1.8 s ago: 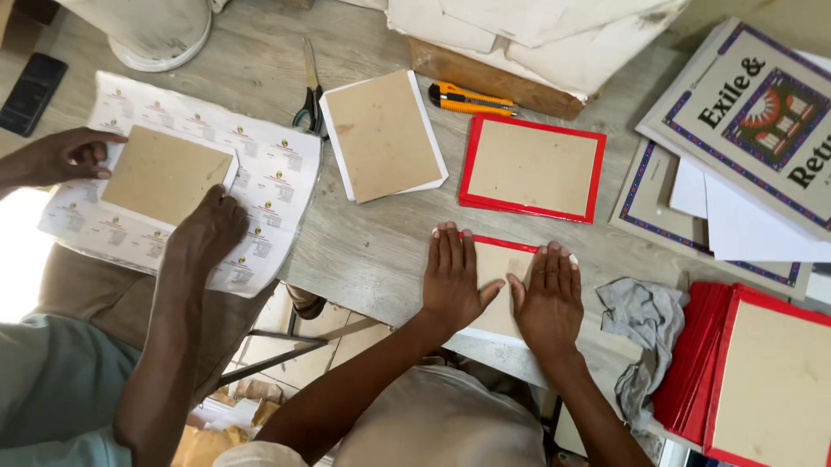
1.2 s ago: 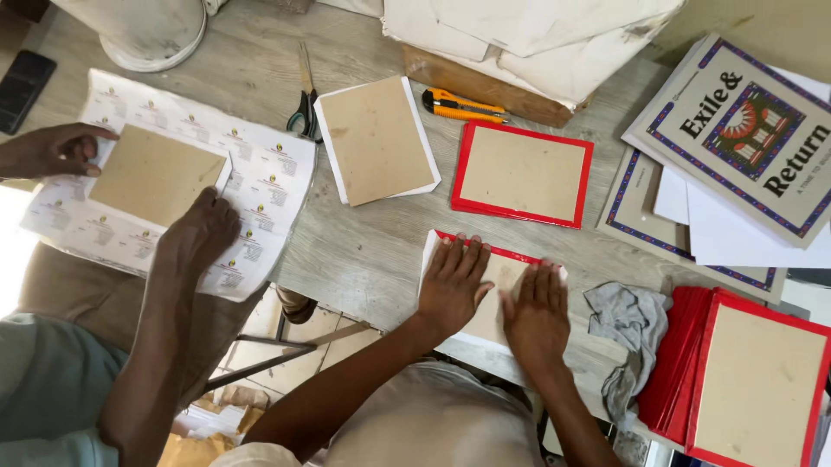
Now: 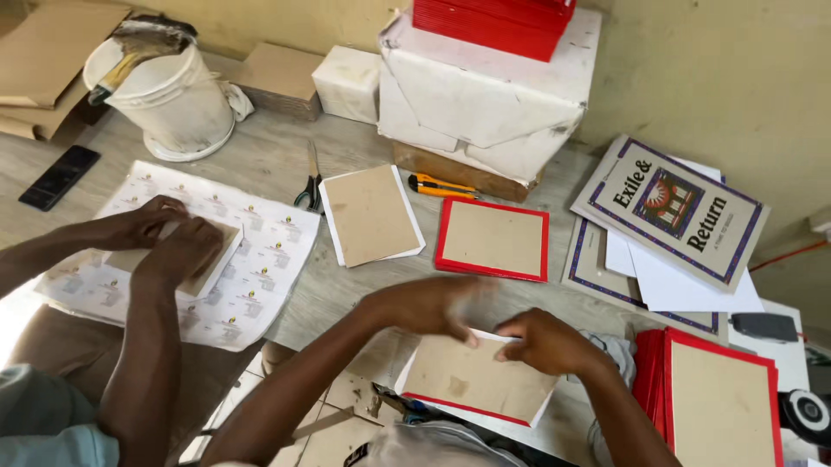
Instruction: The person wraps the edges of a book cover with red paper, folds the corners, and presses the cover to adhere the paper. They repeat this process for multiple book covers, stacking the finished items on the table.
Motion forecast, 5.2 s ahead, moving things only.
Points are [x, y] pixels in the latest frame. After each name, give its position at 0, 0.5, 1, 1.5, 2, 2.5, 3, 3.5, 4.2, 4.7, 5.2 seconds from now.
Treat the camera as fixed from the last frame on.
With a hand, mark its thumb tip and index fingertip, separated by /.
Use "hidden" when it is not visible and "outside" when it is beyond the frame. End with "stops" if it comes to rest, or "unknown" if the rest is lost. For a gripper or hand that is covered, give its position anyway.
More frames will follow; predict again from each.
cardboard book cover with red paper edges: [478, 377] [473, 380] [477, 374] [481, 348] [476, 341] [480, 342] [484, 342] [483, 343] [485, 341] [486, 344] [479, 341]
left hand: [478, 347]/[500, 290] [440, 340]/[444, 342] [431, 336]/[440, 326] [438, 303]/[440, 292] [502, 328]/[510, 310] [504, 334]/[510, 312] [505, 342]/[482, 304] [506, 339]/[481, 299] [504, 345]/[477, 299] [503, 348]/[480, 300] [495, 346]/[492, 310]
right hand: [500, 359]/[494, 353] [514, 361]/[509, 355] [519, 358]/[516, 341] [531, 326]/[530, 318] [518, 334]/[521, 316] [512, 332]/[517, 314] [510, 334]/[518, 305] [507, 337]/[514, 315] [505, 326]/[526, 306] [501, 335]/[520, 312] [474, 403]/[490, 367]

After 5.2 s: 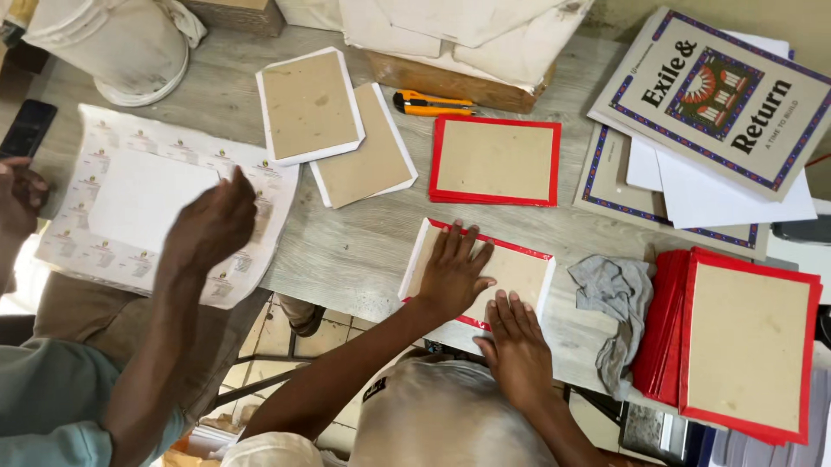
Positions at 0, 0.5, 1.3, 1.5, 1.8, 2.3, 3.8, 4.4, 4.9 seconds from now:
cardboard book cover with red paper edges: [478, 276] [474, 291] [500, 262] [498, 264] [488, 268] [474, 276] [507, 326] [499, 321] [501, 331]
left hand: [495, 280]/[491, 243] [482, 246]/[468, 226] [462, 255]/[451, 269] [459, 261]/[445, 277] [450, 268]/[449, 278] [438, 280]/[439, 287] [514, 264]/[513, 261] [497, 243]/[487, 246] [496, 257]/[484, 264]
right hand: [474, 338]/[490, 303] [477, 336]/[491, 304] [540, 290]/[564, 328] [534, 279]/[533, 305] [546, 257]/[541, 253] [533, 244]/[533, 273] [520, 267]/[502, 269] [506, 257]/[490, 263] [509, 264]/[494, 272]

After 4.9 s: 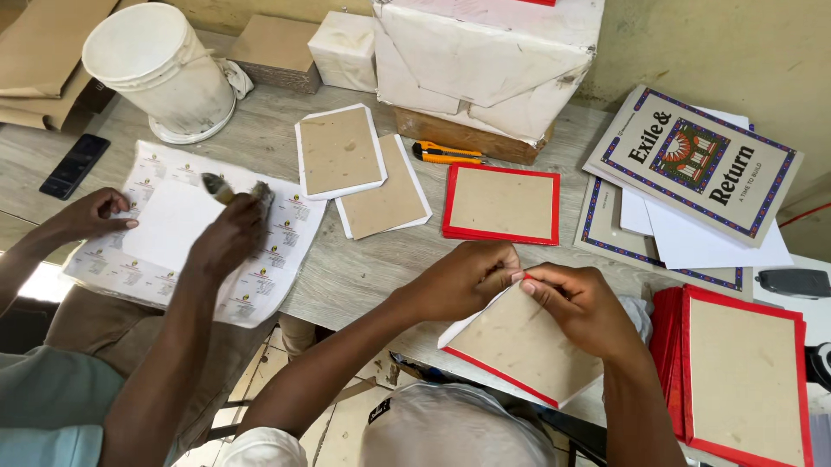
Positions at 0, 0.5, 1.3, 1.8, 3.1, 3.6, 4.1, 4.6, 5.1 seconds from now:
cardboard book cover with red paper edges: [522, 342] [517, 298] [479, 316] [471, 332] [465, 307] [470, 321] [480, 320] stops
left hand: [518, 272]/[507, 278] [417, 295]/[454, 253] [476, 271]/[465, 278] [480, 272]/[473, 292] [437, 237]/[448, 247] [438, 256]/[448, 257] [449, 269]/[448, 255] [475, 288]/[464, 269] [472, 290]/[480, 267]
right hand: [528, 284]/[513, 291] [603, 269]/[581, 265] [476, 266]/[474, 272] [481, 272]/[490, 274] [541, 278]/[523, 269] [518, 267]/[513, 262] [521, 264]/[518, 260] [486, 285]/[501, 267] [561, 279]/[573, 282]

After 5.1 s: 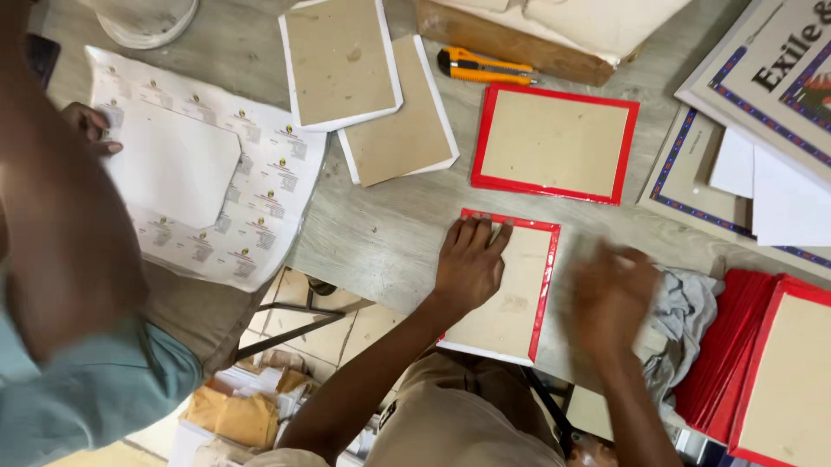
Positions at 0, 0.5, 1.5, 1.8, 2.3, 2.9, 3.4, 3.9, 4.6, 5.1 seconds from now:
cardboard book cover with red paper edges: [500, 287] [496, 289] [495, 289] [490, 292] [496, 293] [460, 347] [503, 373] [530, 380] [533, 382] [523, 355]
grey cloth rag: [675, 324] [586, 230] [662, 282] [653, 288] [651, 334] stops
left hand: [498, 253]/[510, 226] [493, 248]/[495, 226] [490, 252]/[486, 223] [478, 260]/[479, 253] [449, 341]/[442, 361] [450, 298]/[444, 303] [516, 313]/[535, 298] [516, 296]/[502, 298] [558, 330]/[561, 330] [484, 317]/[464, 338]
right hand: [609, 249]/[624, 252] [489, 216]/[485, 216] [590, 247]/[584, 241] [595, 296]/[612, 297] [562, 325]/[547, 309] [463, 286]/[463, 281] [527, 281]/[527, 278] [527, 300]/[529, 303] [560, 316]/[560, 319] [622, 314]/[623, 291]

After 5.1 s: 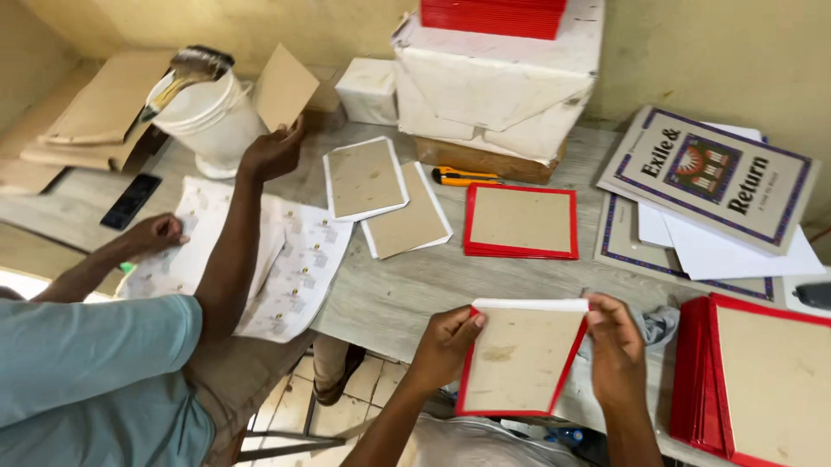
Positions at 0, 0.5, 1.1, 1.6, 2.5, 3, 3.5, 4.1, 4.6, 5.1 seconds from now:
cardboard book cover with red paper edges: [522, 357] [489, 355] [486, 338] [480, 354] [477, 338] [475, 337] [488, 342] [484, 339] [477, 335] [485, 329]
left hand: [484, 316]/[471, 341] [493, 312]/[477, 339] [481, 295]/[471, 322] [474, 291]/[475, 311] [449, 272]/[453, 288] [447, 273]/[453, 287] [447, 276]/[464, 279] [452, 280]/[459, 276] [477, 307]/[458, 277] [495, 305]/[489, 277]
right hand: [593, 316]/[590, 300] [491, 307]/[491, 313] [491, 290]/[497, 294] [486, 288]/[497, 292] [531, 324]/[518, 330] [526, 330]/[518, 319] [539, 310]/[533, 303] [528, 296]/[527, 290] [509, 304]/[514, 287] [503, 301]/[508, 287]

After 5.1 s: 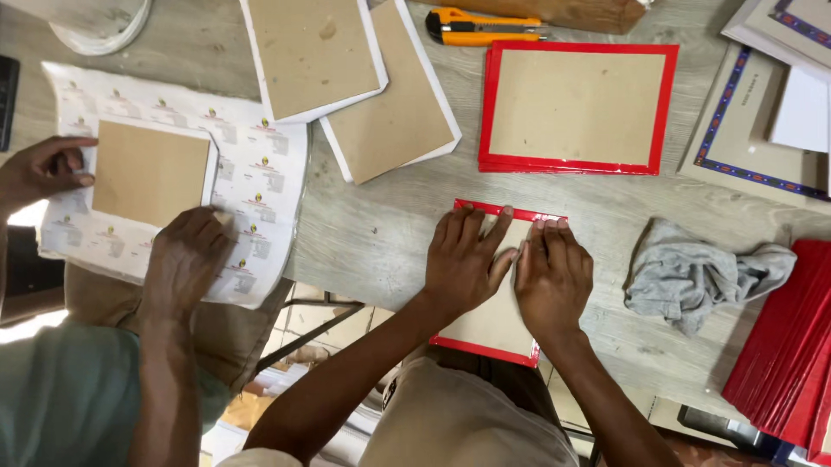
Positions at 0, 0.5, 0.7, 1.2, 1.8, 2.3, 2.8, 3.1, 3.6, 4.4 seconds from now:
cardboard book cover with red paper edges: [500, 284] [489, 280] [490, 278] [484, 276] [480, 276] [479, 278] [485, 288] [487, 283] [495, 284] [495, 298]
grey cloth rag: [699, 275] [709, 268] [571, 196] [581, 194] [553, 209] [558, 215] [669, 223] [567, 210] [674, 238] [729, 308]
left hand: [516, 252]/[510, 212] [507, 251]/[496, 221] [509, 250]/[496, 216] [487, 234]/[478, 220] [471, 233]/[473, 228] [470, 236]/[471, 230] [469, 236]/[465, 225] [477, 237]/[476, 229] [472, 237]/[478, 222] [431, 349]/[438, 379]
right hand: [527, 243]/[536, 225] [657, 282]/[651, 266] [521, 207]/[509, 202] [529, 216]/[517, 213] [502, 210]/[501, 209] [504, 212]/[507, 211] [609, 233]/[601, 229] [505, 209]/[501, 210] [582, 228]/[582, 230] [745, 323]/[705, 372]

